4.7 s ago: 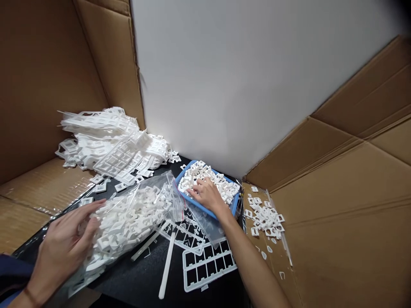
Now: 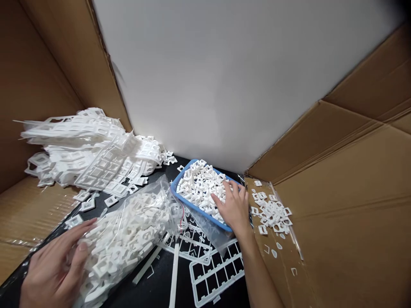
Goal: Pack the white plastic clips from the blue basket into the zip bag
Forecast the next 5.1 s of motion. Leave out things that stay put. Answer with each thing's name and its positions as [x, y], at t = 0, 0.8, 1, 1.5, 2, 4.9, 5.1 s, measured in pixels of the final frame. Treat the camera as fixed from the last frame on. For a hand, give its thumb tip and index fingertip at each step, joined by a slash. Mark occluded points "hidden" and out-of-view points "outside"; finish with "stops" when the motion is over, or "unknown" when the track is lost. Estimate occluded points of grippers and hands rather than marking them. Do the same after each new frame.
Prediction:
clear zip bag of white clips: [123, 240] [123, 240] [123, 240] [123, 240] [123, 240] [83, 281] [79, 284]
left hand: [87, 250]/[96, 227] [87, 244]/[96, 228] [87, 244]/[95, 226] [90, 240]/[96, 225] [88, 242]/[95, 225] [136, 202]/[133, 212] [122, 207]/[114, 217]
right hand: [213, 193]/[222, 183] [215, 192]/[220, 188] [214, 193]/[219, 189] [210, 207]/[216, 189] [215, 201]/[212, 187] [128, 205]/[130, 213] [179, 179]/[171, 175]

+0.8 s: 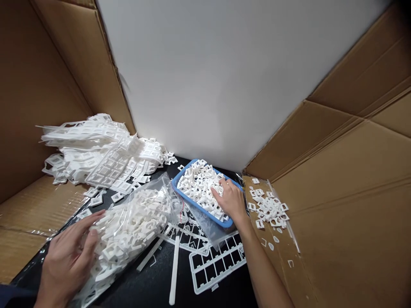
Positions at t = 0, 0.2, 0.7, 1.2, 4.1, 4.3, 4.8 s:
clear zip bag of white clips: [127, 233] [127, 233] [127, 233] [127, 233] [97, 254] [94, 255] [102, 261]
left hand: [97, 232]/[105, 218] [97, 231]/[104, 217] [100, 228]/[104, 216] [98, 230]/[104, 216] [141, 188]/[138, 196] [129, 191]/[123, 198] [125, 210]/[126, 207]
right hand: [213, 188]/[218, 185] [212, 189]/[217, 186] [208, 202]/[214, 186] [213, 197]/[210, 184] [134, 193]/[135, 202] [177, 171]/[170, 169] [190, 196]/[185, 183]

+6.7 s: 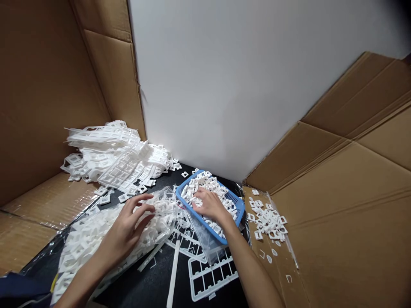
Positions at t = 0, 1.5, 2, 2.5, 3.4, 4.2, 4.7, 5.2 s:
clear zip bag of white clips: [112, 235] [118, 236] [130, 232] [124, 237] [118, 233] [117, 236] [115, 239] [110, 246]
left hand: [152, 215]/[154, 213] [156, 214]/[170, 220] [160, 211]/[173, 217] [151, 209]/[153, 211] [151, 209]/[153, 211] [152, 210]/[153, 211] stops
right hand: [193, 205]/[192, 202] [157, 227]/[156, 226] unknown

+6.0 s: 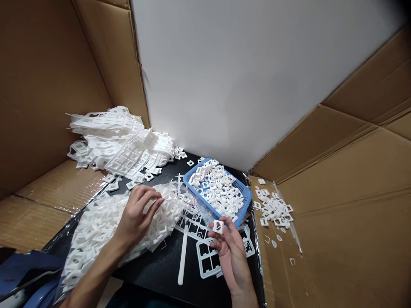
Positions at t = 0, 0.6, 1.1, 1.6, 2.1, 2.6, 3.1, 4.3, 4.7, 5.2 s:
white square plastic clip: [218, 227] [207, 233] [208, 234] [209, 230] [204, 233] hidden hidden hidden hidden hidden
handful of white plastic clips: hidden hidden hidden hidden hidden hidden hidden [223, 196] [231, 188] [235, 185]
left hand: [160, 199]/[162, 201] [161, 199]/[162, 201] [161, 199]/[163, 201] [162, 200]/[163, 201] [162, 199]/[163, 201] [163, 203]/[167, 205] [149, 205]/[151, 205] stops
right hand: [221, 226]/[221, 221] [204, 231]/[203, 230] [205, 229]/[201, 229] [206, 230]/[204, 223] [196, 235]/[197, 222] [174, 195]/[168, 191] [225, 205]/[221, 198] [223, 205]/[214, 199] [229, 187]/[228, 184] [237, 187]/[229, 174]

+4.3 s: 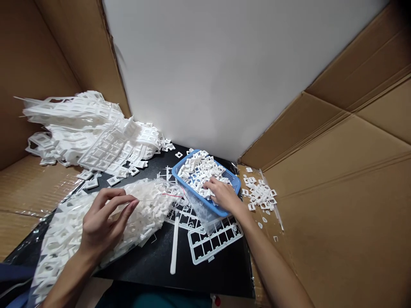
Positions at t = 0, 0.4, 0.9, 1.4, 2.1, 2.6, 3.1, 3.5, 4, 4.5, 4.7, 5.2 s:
clear zip bag of white clips: [103, 229] [102, 229] [103, 228] [102, 227] [94, 231] [110, 224] stops
handful of white plastic clips: [212, 186] [220, 177] [224, 173] [194, 180] [183, 188] [201, 200] [213, 202] hidden hidden hidden hidden hidden
white square plastic clip: hidden hidden hidden hidden hidden hidden hidden [203, 189] [206, 198] [204, 214] [206, 217] [206, 213]
left hand: [134, 201]/[136, 201] [134, 199]/[136, 200] [135, 199]/[137, 199] [140, 200]/[143, 200] [166, 201]/[174, 196] [202, 207]/[202, 203] [223, 204]/[221, 206] [200, 187]/[203, 190] [205, 199]/[204, 202] [203, 216]/[201, 225] [204, 219]/[202, 221] [203, 220]/[205, 216]
right hand: [213, 194]/[204, 189] [218, 176]/[217, 173] [226, 175]/[217, 163] [189, 169]/[186, 168] [200, 174]/[187, 170] [217, 193]/[202, 182] [224, 199]/[216, 192] [231, 179]/[228, 175] [210, 205]/[204, 201] [206, 218]/[201, 220] [210, 221]/[204, 220] [206, 223]/[203, 220]

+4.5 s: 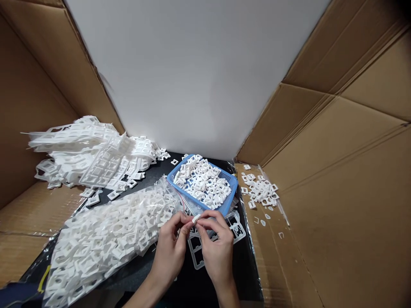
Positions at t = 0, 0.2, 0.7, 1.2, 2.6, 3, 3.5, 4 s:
white square plastic clip: [196, 218] [199, 221] [197, 217] [200, 219] [195, 231] [196, 232] [195, 237] [193, 228]
left hand: [194, 221]/[194, 229] [196, 223]/[195, 225] [194, 225]/[196, 220] [193, 235]/[200, 222] [201, 232]/[203, 234] [200, 235]/[202, 237] [198, 243]/[200, 251] [198, 234]/[203, 227]
right hand: [199, 222]/[193, 224] [203, 225]/[196, 224] [198, 227]/[195, 224] [204, 226]/[205, 220] [203, 233]/[198, 228] [202, 232]/[196, 226] [201, 232]/[199, 234] [204, 237]/[199, 234]

